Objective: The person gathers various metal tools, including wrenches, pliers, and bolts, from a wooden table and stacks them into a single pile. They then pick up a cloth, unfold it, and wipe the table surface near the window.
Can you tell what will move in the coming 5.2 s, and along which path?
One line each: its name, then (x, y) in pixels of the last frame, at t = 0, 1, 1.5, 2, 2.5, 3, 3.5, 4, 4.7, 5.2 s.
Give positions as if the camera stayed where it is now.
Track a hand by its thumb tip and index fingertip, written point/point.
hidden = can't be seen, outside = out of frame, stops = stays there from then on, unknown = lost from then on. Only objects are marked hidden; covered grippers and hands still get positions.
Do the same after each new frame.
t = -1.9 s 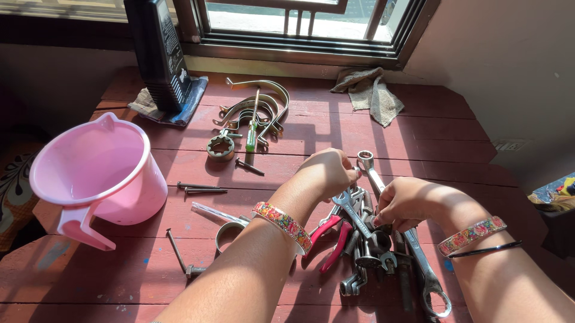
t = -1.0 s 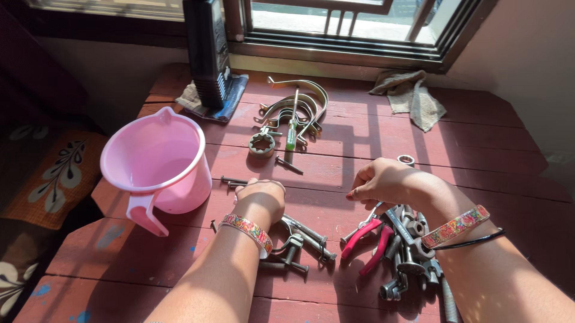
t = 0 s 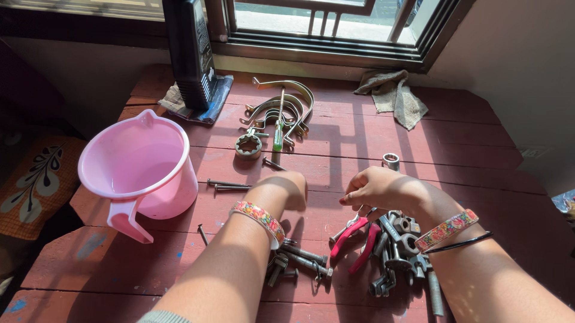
green-handled screwdriver: (279, 123) (280, 119) (354, 154) (365, 256) (360, 250) (363, 253) (363, 260) (361, 261) (360, 265) (321, 251)
toothed metal ring clamp: (248, 146) (248, 146) (248, 146) (248, 146) (243, 147) (253, 155) (363, 210) (320, 205) (293, 213) (303, 223)
red-handled pliers: (362, 232) (362, 232) (362, 232) (362, 232) (362, 232) (362, 232) (362, 232) (362, 232) (362, 232) (357, 255)
left hand: (297, 208)/(297, 201) (286, 139)/(278, 135) (356, 197)/(347, 178) (297, 182)/(283, 171) (253, 167)/(240, 153) (257, 172)/(257, 169) (357, 226)/(361, 219) (318, 225)/(319, 217) (346, 231)/(329, 219) (321, 213)/(300, 205)
right hand: (341, 201)/(347, 204) (331, 158)/(333, 165) (348, 148)/(342, 157) (356, 234)/(374, 253) (348, 189)/(367, 211) (346, 190)/(365, 211) (371, 176)/(380, 201) (362, 200)/(370, 221) (362, 231)/(377, 241) (320, 224)/(329, 238)

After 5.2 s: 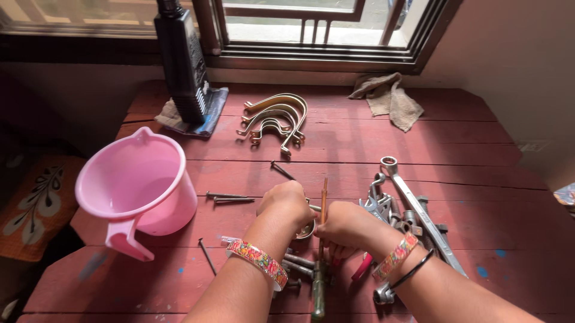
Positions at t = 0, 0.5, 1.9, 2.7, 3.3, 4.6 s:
green-handled screwdriver: (321, 256) (317, 269) (341, 273) stops
bunch of nested U-shaped metal clamps: (272, 122) (272, 122) (272, 122) (299, 178) (294, 203) (296, 217)
red-handled pliers: (356, 258) (373, 250) stops
left hand: (318, 218)/(297, 210) (338, 226)/(325, 229) (285, 158)/(274, 161) (291, 181)/(279, 187) (288, 184)/(277, 191) (286, 158)/(280, 153)
right hand: (318, 228)/(327, 243) (347, 239)/(349, 233) (284, 163)/(285, 159) (321, 200)/(334, 206) (326, 226)/(324, 200) (291, 153)/(301, 156)

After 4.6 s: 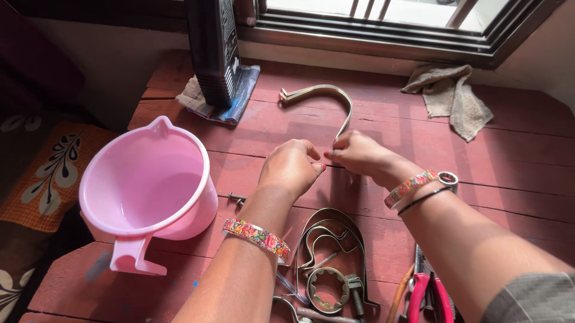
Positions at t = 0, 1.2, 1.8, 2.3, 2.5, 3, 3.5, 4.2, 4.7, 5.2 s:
beige cloth rag: (449, 97) (449, 97) (449, 97) (449, 97) (449, 97) (449, 97) (441, 99) (460, 149) (535, 239) (551, 236)
large U-shaped metal clamp: (335, 92) (317, 301) (324, 293) stops
left hand: (323, 167)/(315, 160) (352, 204)/(340, 195) (376, 202)/(365, 193) (409, 174)/(399, 169) (402, 169)/(394, 165) (374, 142)/(366, 138) (391, 139)/(383, 131) (426, 126)/(443, 106) outside (568, 183)/(546, 182)
right hand: (327, 157)/(337, 159) (333, 269)/(334, 262) (366, 235)/(364, 230) (418, 166)/(431, 155) (418, 154)/(435, 146) (419, 131)/(436, 122) (449, 105)/(446, 118) outside outside outside

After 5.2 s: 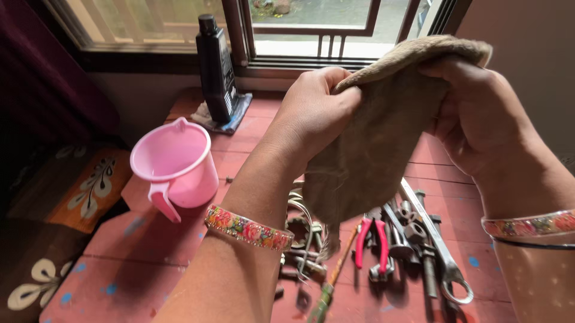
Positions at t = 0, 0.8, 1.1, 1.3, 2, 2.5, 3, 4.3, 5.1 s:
beige cloth rag: (377, 135) (366, 134) (374, 137) (333, 138) (359, 131) (353, 115) (353, 130) (321, 131) (345, 117)
left hand: (352, 95)/(357, 102) (338, 166)/(346, 158) (309, 148)/(319, 136) (267, 92)/(288, 94) (278, 94)/(301, 85) (281, 83)/(278, 85) (279, 85)/(280, 86) (314, 81)/(312, 90) (324, 48)/(342, 65)
right hand: (433, 60)/(413, 58) (393, 62)/(370, 72) (434, 59)/(407, 69) (425, 85)/(397, 95) (431, 83)/(404, 92) (434, 91)/(424, 85) (433, 87)/(422, 84) (340, 102)/(337, 77) (383, 97)/(386, 93)

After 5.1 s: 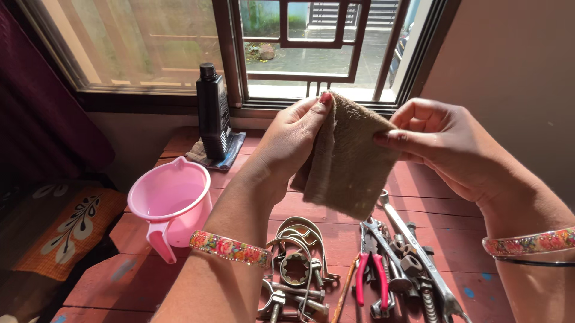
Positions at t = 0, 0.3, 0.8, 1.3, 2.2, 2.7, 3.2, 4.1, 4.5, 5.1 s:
beige cloth rag: (347, 154) (367, 146) (390, 134) (389, 161) (448, 188) (451, 205) (404, 233) (373, 209) (358, 201) (318, 171)
left hand: (331, 96)/(344, 110) (356, 109)/(359, 100) (373, 88)/(382, 81) (357, 124)/(346, 122) (353, 158)/(346, 157) (362, 167)/(357, 168) (359, 161)/(352, 164) (371, 199)/(365, 191) (358, 186)/(352, 176) (316, 155)/(317, 152)
right hand: (383, 137)/(383, 134) (400, 138)/(396, 122) (444, 115)/(428, 100) (409, 141)/(384, 138) (442, 172)/(434, 169) (445, 187)/(436, 185) (391, 236)/(392, 234) (382, 180)/(371, 181) (378, 179)/(368, 173) (341, 148)/(335, 139)

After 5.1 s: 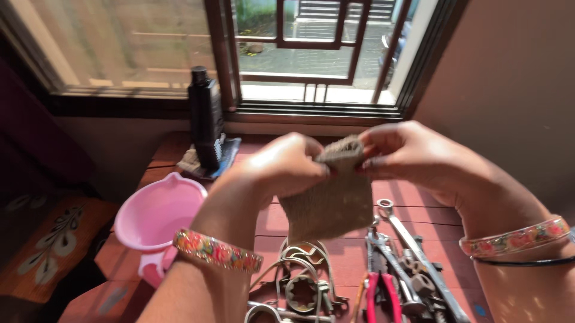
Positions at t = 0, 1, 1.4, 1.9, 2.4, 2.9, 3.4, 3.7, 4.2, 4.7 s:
beige cloth rag: (331, 193) (213, 272) (257, 269) (264, 268) (204, 123) (226, 118) (238, 124) (243, 119) (200, 124) (192, 127)
left hand: (329, 176)/(328, 171) (223, 256)/(225, 240) (267, 261)/(269, 250) (269, 254)/(267, 237) (206, 113)/(209, 111) (212, 111)/(216, 103) (234, 116)/(235, 110) (234, 114)/(235, 107) (189, 121)/(185, 119) (181, 122)/(176, 119)
right hand: (357, 168)/(347, 155) (177, 230)/(200, 234) (240, 120)/(240, 116) (272, 129)/(260, 118) (192, 216)/(184, 217) (193, 217)/(191, 214) (317, 75)/(308, 70) (337, 117)/(323, 111) (197, 160)/(192, 181) (213, 225)/(215, 226)

